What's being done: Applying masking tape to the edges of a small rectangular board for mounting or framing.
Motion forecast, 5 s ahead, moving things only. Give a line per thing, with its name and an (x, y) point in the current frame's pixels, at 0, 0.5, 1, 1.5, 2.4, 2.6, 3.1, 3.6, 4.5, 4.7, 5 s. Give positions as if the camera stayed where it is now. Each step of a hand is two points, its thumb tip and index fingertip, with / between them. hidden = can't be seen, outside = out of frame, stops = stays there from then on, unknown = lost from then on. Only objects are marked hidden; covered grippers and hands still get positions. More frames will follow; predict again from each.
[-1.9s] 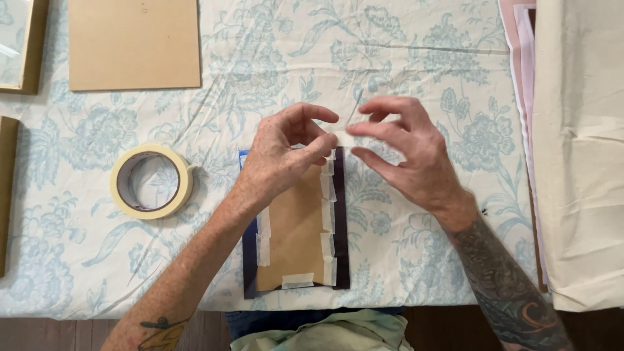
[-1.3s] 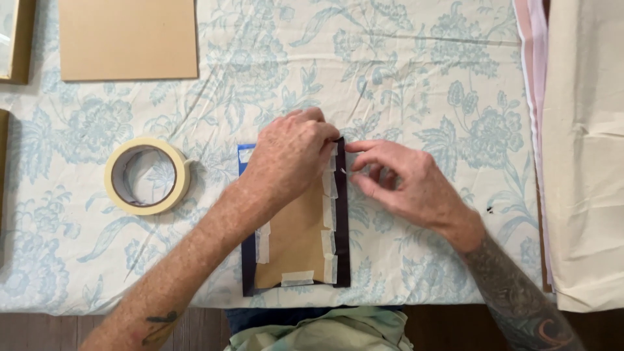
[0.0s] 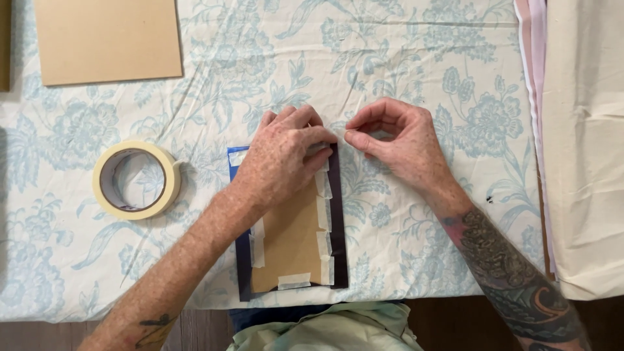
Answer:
small strip of masking tape: (340, 131) (329, 129) (322, 132) (320, 136) (320, 137) (319, 138) stops
left hand: (326, 154)/(332, 146) (328, 152)/(332, 143) (323, 176)/(334, 147) (316, 185)/(334, 146) (316, 186)/(334, 146) (315, 186)/(334, 146) (310, 176)/(337, 145) stops
right hand: (344, 137)/(352, 123) (333, 130)/(340, 118) (333, 136)/(329, 123) (329, 137)/(324, 125) (332, 135)/(321, 128) (332, 136)/(323, 131) (332, 145)/(324, 139) (350, 132)/(323, 137) (332, 141)/(320, 137) (334, 143)/(321, 140) (329, 140)/(324, 139)

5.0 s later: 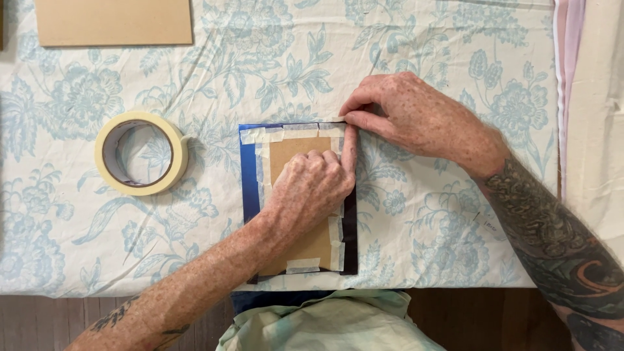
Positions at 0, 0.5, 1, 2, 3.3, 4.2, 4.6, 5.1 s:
left hand: (323, 159)/(351, 124) (323, 158)/(350, 127) (320, 159)/(349, 131) (322, 158)/(347, 130) (330, 123)/(334, 117) (332, 125)/(333, 121) (345, 138)/(329, 117) (345, 135)/(328, 125)
right hand: (346, 118)/(339, 117) (345, 114)/(343, 121) (336, 111)/(335, 124) (338, 111)/(337, 125) (356, 127)/(347, 110) (346, 126)/(337, 110) (343, 120)/(349, 114) (350, 116)/(349, 121)

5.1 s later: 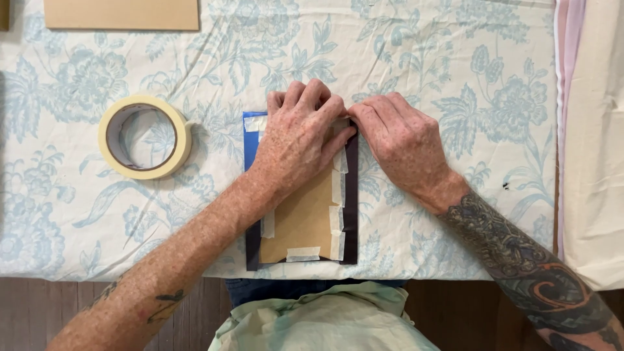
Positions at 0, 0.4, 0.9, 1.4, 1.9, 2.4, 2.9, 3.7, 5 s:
left hand: (353, 126)/(336, 116) (353, 125)/(335, 119) (350, 118)/(337, 118) (348, 135)/(343, 115) (350, 134)/(342, 122) (349, 131)/(342, 124) (348, 129)/(342, 125) (352, 132)/(349, 120) (273, 196)/(250, 150)
right hand: (358, 106)/(358, 112) (361, 111)/(353, 109) (364, 110)/(354, 109) (361, 116)/(357, 114) (362, 118)/(354, 116) (360, 121)/(352, 118) (363, 131)/(354, 125) (365, 141)/(361, 118) (381, 211)/(377, 166)

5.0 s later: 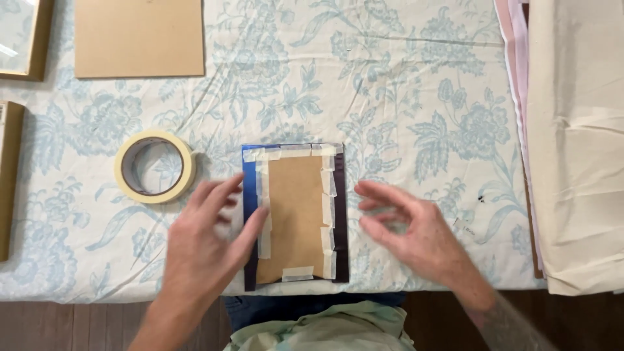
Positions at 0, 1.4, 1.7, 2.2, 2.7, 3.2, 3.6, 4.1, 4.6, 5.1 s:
small board wrapped in blue-purple paper: (294, 214) (329, 219) (325, 206) (328, 209) (315, 178) (328, 216) (315, 219) (287, 210) (303, 179) (300, 177)
left hand: (265, 213)/(244, 174) (246, 264)/(270, 252) (256, 268)/(266, 244) (263, 244)/(278, 230) (278, 200)/(272, 168) (330, 304)/(330, 271) (357, 305)/(358, 273) (278, 282)/(274, 255) (271, 114)/(264, 119) (258, 147)/(254, 92)
right hand: (363, 224)/(359, 185) (409, 215)/(408, 227) (407, 205)/(404, 227) (408, 198)/(420, 205) (389, 162)/(384, 141) (301, 162)/(291, 169) (258, 240)/(241, 235) (348, 171)/(336, 148) (384, 211)/(368, 184) (373, 217)/(364, 194)

